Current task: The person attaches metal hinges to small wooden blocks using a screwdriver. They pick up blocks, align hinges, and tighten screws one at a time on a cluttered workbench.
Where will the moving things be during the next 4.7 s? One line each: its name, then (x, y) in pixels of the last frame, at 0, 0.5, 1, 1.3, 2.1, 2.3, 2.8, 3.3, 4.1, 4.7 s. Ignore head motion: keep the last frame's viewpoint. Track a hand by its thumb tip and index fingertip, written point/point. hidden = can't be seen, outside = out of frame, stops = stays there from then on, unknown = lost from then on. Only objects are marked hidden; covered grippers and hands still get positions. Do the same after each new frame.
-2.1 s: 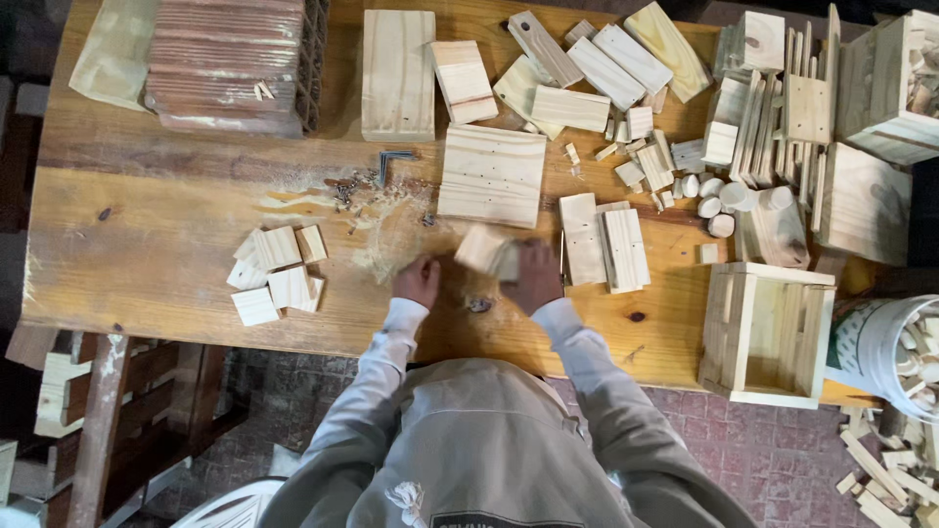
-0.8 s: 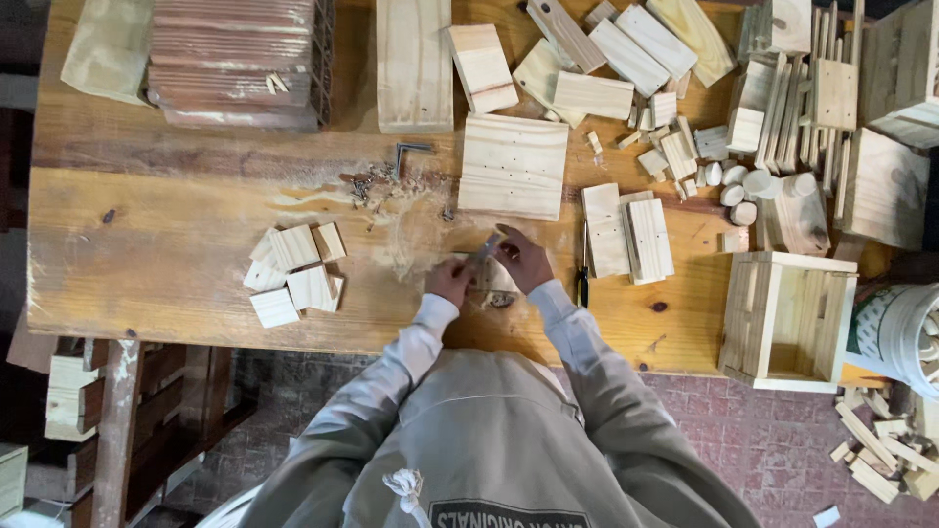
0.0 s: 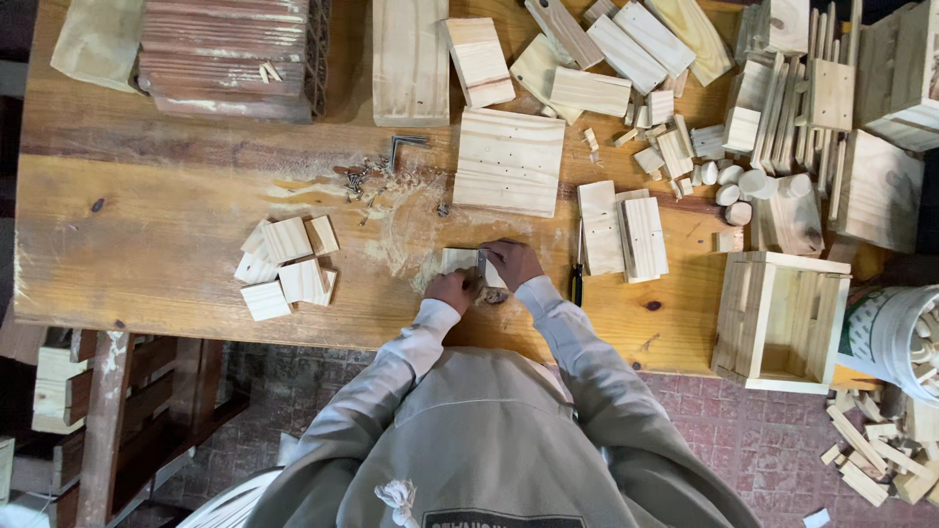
left hand: (479, 288)/(464, 288) (477, 290)/(462, 290) (477, 288)/(465, 288) (478, 289)/(463, 291) (377, 229)/(376, 235) (368, 227)/(351, 221) (460, 260)/(460, 257) (476, 257)/(480, 252) (483, 259)/(483, 253) (486, 259)/(483, 256)
right hand: (488, 249)/(480, 243) (488, 250)/(483, 246) (488, 249)/(484, 243) (487, 249)/(484, 244) (499, 273)/(505, 266) (504, 276)/(508, 272) (491, 279)/(488, 274) (494, 291)/(483, 272) (494, 291)/(484, 272) (578, 291)/(594, 280)

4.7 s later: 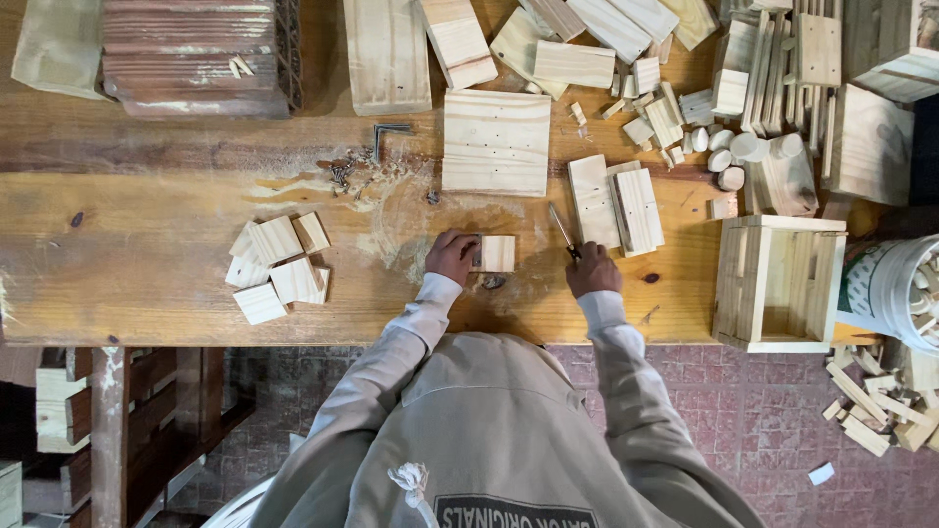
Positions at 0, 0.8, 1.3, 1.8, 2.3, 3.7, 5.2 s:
black-handled screwdriver: (568, 242) (501, 238) (497, 235) (490, 231) (486, 235) hidden hidden
right hand: (572, 269)/(587, 256) (512, 243)/(510, 231) (507, 237)/(506, 232) (486, 232)/(494, 220) (486, 238)/(502, 236) (494, 238)/(489, 225) (486, 250)/(488, 234)

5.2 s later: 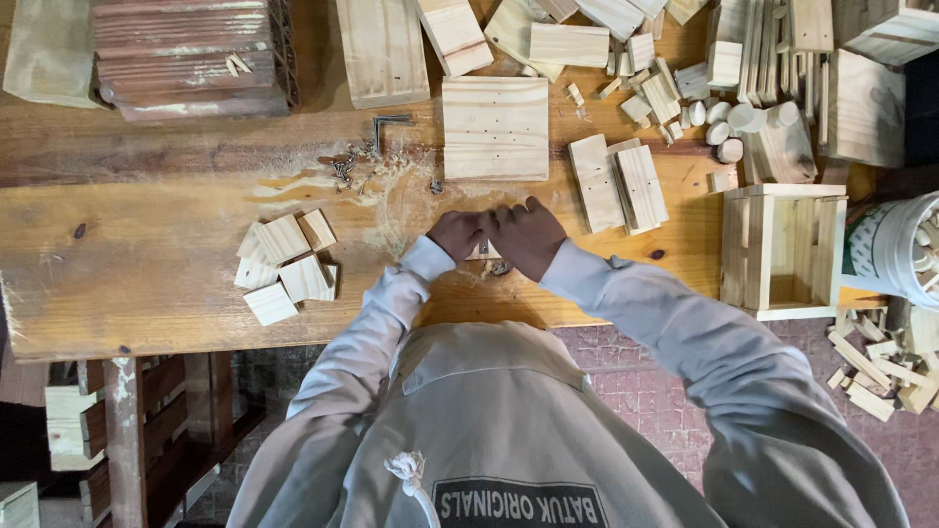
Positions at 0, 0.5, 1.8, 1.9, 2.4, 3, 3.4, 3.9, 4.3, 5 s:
metal hinge: (483, 245) (484, 244) (483, 236) (483, 236) (472, 241) (464, 234) stops
black-handled screwdriver: hidden hidden (500, 241) (501, 245) (508, 264) (495, 248) (504, 261) (499, 259) (500, 254) (497, 273)
left hand: (489, 233)/(482, 233) (489, 230)/(491, 226) (488, 252)/(469, 220) (484, 253)/(467, 221) (472, 249)/(468, 228) (483, 244)/(464, 226) (478, 246)/(460, 229) (481, 246)/(459, 220) (479, 246)/(459, 223) (480, 245)/(460, 230)
right hand: (497, 235)/(498, 219) (482, 233)/(506, 227) (516, 250)/(521, 253) (521, 258)/(524, 255) (518, 283)/(531, 272) (508, 261)/(515, 256) (507, 253)/(505, 270) (512, 267)/(511, 252) (498, 248)/(505, 272) (493, 254)/(490, 279)

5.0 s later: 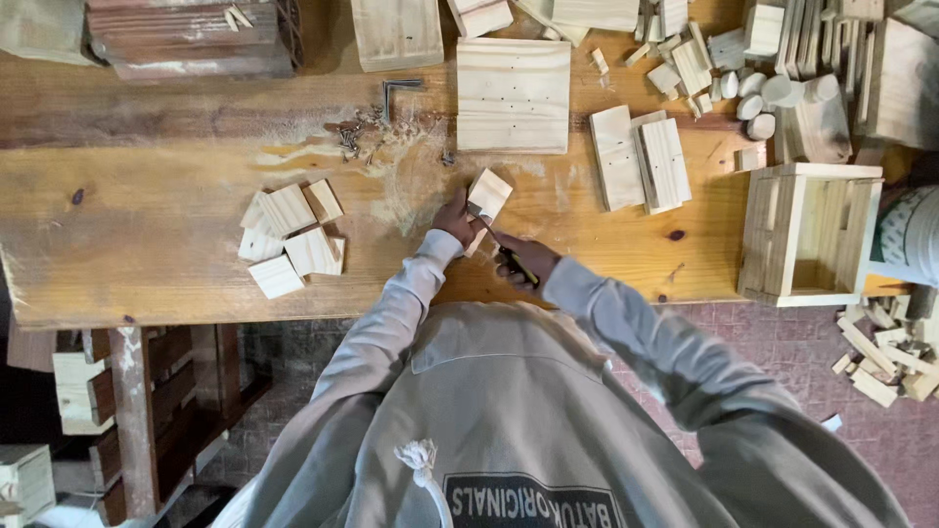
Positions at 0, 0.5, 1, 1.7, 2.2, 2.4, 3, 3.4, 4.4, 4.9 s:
metal hinge: (474, 210) (472, 210) (471, 208) (471, 205) (471, 209) (474, 208) (493, 200) stops
black-handled screwdriver: (506, 252) (502, 224) (512, 226) (508, 220) (503, 229) (519, 228) (562, 189) (559, 198) (527, 204) (537, 215)
left hand: (488, 222)/(467, 205) (490, 221)/(468, 203) (490, 220)/(466, 192) (490, 218)/(461, 187) (486, 218)/(468, 197) (491, 216)/(473, 193) (492, 194)/(496, 176) (497, 198)/(496, 177) (367, 161)/(354, 154) (363, 167)/(364, 162)
right hand: (502, 232)/(498, 258) (519, 231)/(514, 222) (511, 245)/(526, 254) (488, 240)/(522, 225) (511, 244)/(524, 237) (517, 213)/(525, 238) (562, 188)/(559, 207) (560, 199)/(557, 216) (528, 209)/(524, 222) (538, 218)/(533, 231)

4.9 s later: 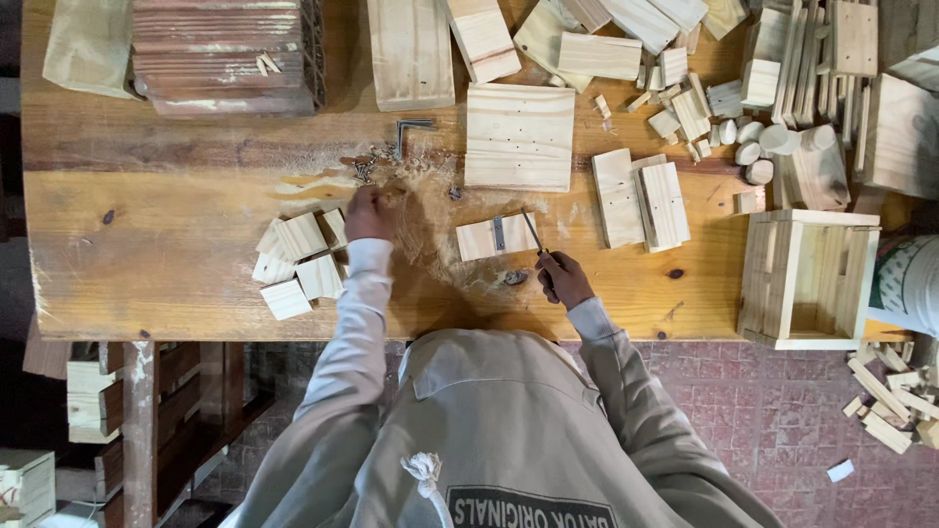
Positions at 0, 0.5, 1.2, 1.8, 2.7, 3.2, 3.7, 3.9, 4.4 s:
black-handled screwdriver: (541, 251) (534, 248) (544, 256) (542, 255) (516, 240) (519, 234) (515, 236) (516, 235) hidden
left hand: (378, 198)/(379, 194) (407, 187)/(402, 182) (500, 240)/(500, 235) (500, 242)/(499, 239) (504, 242)/(506, 239) (506, 242)/(506, 237) (506, 240)/(500, 235) stops
right hand: (542, 254)/(537, 266) (535, 253)/(531, 264) (548, 265)/(553, 267) (546, 261)/(558, 263) (533, 245)/(535, 247) (545, 242)/(531, 226) (512, 238)/(535, 231) (519, 236)/(524, 222) (531, 241)/(516, 220)

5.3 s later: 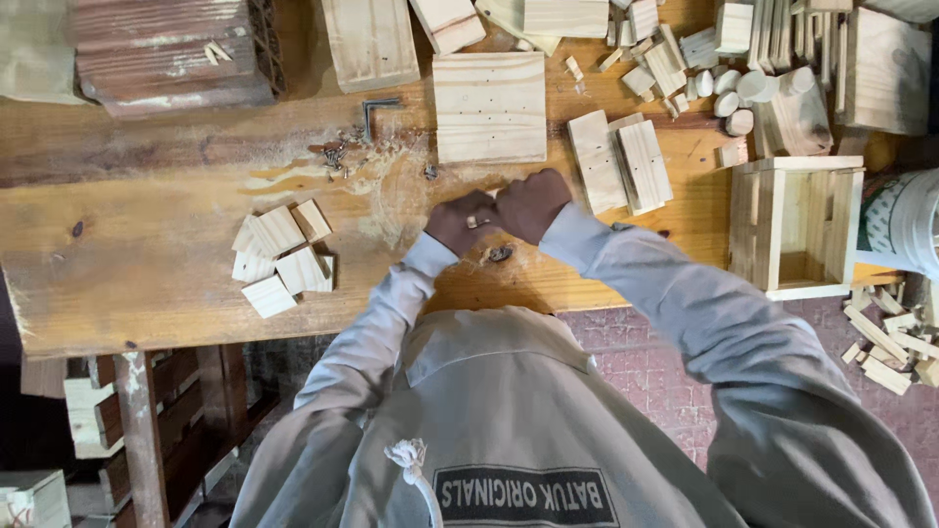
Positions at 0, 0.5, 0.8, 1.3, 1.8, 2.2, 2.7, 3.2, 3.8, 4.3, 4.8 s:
metal hinge: (478, 207) (480, 210) (477, 210) (473, 221) stops
black-handled screwdriver: hidden hidden hidden (511, 247) (517, 256) (520, 254) (526, 261) (520, 246) (514, 243) (522, 249) (513, 245)
left hand: (502, 228)/(492, 208) (459, 208)/(478, 207) (462, 239)/(461, 196) (475, 225)/(461, 217) stops
right hand: (495, 211)/(515, 206) (504, 232)/(511, 229) (514, 236)/(510, 221) (534, 264)/(530, 254) (524, 261)/(536, 270) (524, 270)/(534, 261) (528, 244)/(525, 268) (537, 259)/(542, 255) (531, 254)/(527, 250) (521, 242)/(529, 261) (523, 250)/(523, 243)

